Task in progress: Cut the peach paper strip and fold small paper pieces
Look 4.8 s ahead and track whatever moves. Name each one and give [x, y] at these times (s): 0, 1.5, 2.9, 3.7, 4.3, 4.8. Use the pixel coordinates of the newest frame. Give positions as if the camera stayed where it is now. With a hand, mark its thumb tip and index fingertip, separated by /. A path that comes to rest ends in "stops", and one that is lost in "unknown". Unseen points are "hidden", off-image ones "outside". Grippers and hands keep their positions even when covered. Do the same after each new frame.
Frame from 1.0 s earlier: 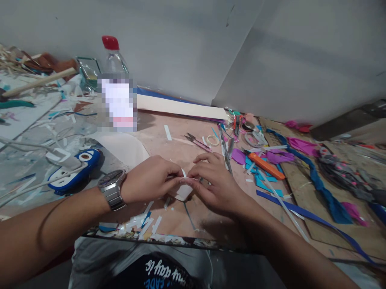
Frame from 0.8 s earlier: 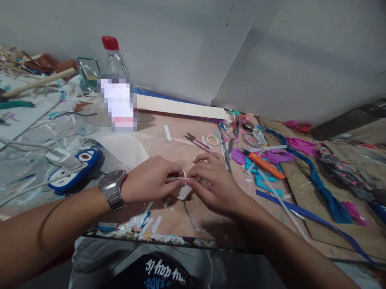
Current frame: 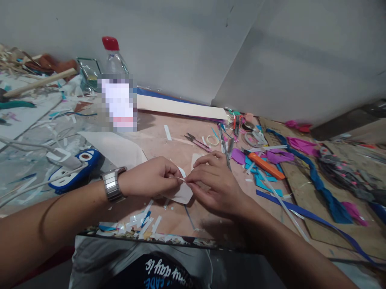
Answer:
left hand: [183, 185]/[180, 193] [185, 179]/[178, 184] [187, 191]/[181, 192] [175, 177]/[177, 185] [177, 195]/[177, 188] [184, 189]/[172, 189]
right hand: [190, 180]/[187, 182] [190, 178]/[187, 182] [188, 180]/[189, 186] [194, 173]/[195, 179] [190, 175]/[191, 181] [188, 178]/[187, 181]

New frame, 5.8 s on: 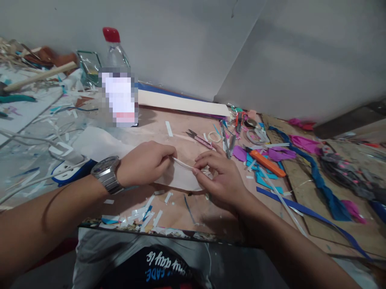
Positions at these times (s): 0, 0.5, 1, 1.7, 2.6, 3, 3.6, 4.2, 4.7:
left hand: [168, 158]/[173, 162] [186, 176]/[178, 183] [184, 173]/[177, 182] [180, 178]/[180, 183] [185, 171]/[180, 179] [185, 171]/[175, 177] [186, 172]/[176, 177] [186, 174]/[180, 177] [185, 176]/[179, 178]
right hand: [194, 168]/[195, 171] [188, 173]/[189, 176] [188, 173]/[187, 173] [190, 173]/[185, 175] [188, 172]/[185, 174] [188, 171]/[187, 174] [189, 172]/[188, 175] [191, 175]/[187, 178] [189, 175]/[189, 178]

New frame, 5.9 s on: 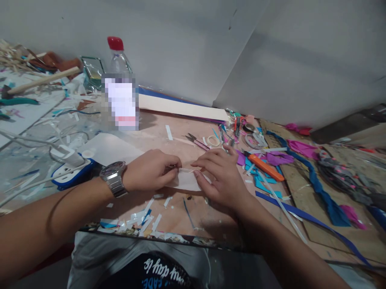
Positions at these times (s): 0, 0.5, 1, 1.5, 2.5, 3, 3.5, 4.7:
peach paper strip: [140, 157] [140, 158] [140, 157] [159, 145] [165, 151] [177, 156] stops
left hand: [176, 171]/[177, 174] [179, 176]/[175, 182] [181, 173]/[178, 175] [190, 182]/[177, 184] [198, 191]/[196, 187] [196, 187]/[197, 183] [197, 188]/[196, 180] [200, 198]/[189, 197]
right hand: [195, 171]/[192, 169] [190, 175]/[189, 177] [188, 177]/[187, 178] [201, 158]/[199, 164] [196, 163]/[195, 169] [196, 164]/[196, 171] [195, 164]/[197, 170] [197, 165]/[201, 174]

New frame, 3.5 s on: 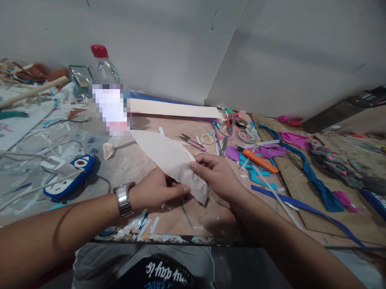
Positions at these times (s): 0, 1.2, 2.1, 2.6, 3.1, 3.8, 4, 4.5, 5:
peach paper strip: [170, 159] [172, 157] [136, 161] [131, 165] [127, 168] [130, 164] [131, 165] [128, 162] [128, 165]
left hand: [191, 187]/[190, 180] [194, 197]/[184, 197] [175, 181]/[167, 186] [178, 181]/[167, 188] [178, 175]/[174, 183] [180, 180]/[175, 184] [184, 184]/[178, 187] [174, 174]/[171, 178] [179, 180]/[170, 187]
right hand: [187, 164]/[190, 169] [189, 165]/[194, 173] [184, 188]/[184, 191] [185, 183]/[184, 186] [183, 178]/[182, 179] [185, 179]/[184, 181] [187, 181]/[187, 185] [187, 174]/[188, 174] [181, 179]/[183, 182]

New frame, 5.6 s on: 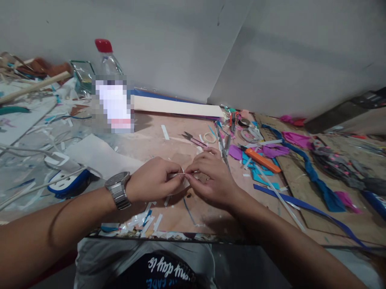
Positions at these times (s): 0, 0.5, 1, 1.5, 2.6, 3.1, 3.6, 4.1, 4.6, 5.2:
peach paper strip: [129, 165] [127, 169] [127, 169] [127, 166] [127, 163] [128, 163] [129, 163] [134, 158] stops
left hand: [184, 176]/[173, 186] [183, 173]/[173, 184] [177, 173]/[177, 182] [175, 170]/[180, 177] [180, 168]/[174, 176] [182, 171]/[180, 178] [183, 170]/[182, 176] [186, 170]/[181, 173] [186, 170]/[180, 174] [183, 172]/[179, 175]

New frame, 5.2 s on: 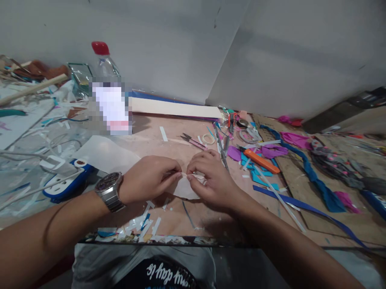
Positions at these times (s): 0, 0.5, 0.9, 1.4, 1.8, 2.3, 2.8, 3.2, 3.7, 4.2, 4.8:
peach paper strip: [134, 161] [132, 164] [131, 162] [128, 168] [129, 170] [131, 174] [132, 173] [133, 168] [137, 165] [144, 163] [141, 160]
left hand: [181, 174]/[178, 177] [167, 170]/[168, 173] [171, 177]/[165, 180] [178, 181]/[165, 189] [179, 180]/[169, 190] [173, 180]/[173, 188] [169, 179]/[176, 187] [165, 168]/[168, 173] [156, 158]/[157, 162] [150, 151]/[151, 156] [154, 161]/[162, 157]
right hand: [190, 175]/[189, 178] [193, 171]/[192, 174] [189, 175]/[189, 176] [182, 180]/[181, 182] [182, 179]/[180, 180] [185, 179]/[179, 180] [188, 178]/[180, 180] [190, 172]/[182, 174] [191, 166]/[186, 166] [195, 161]/[192, 160] [192, 163]/[188, 161]

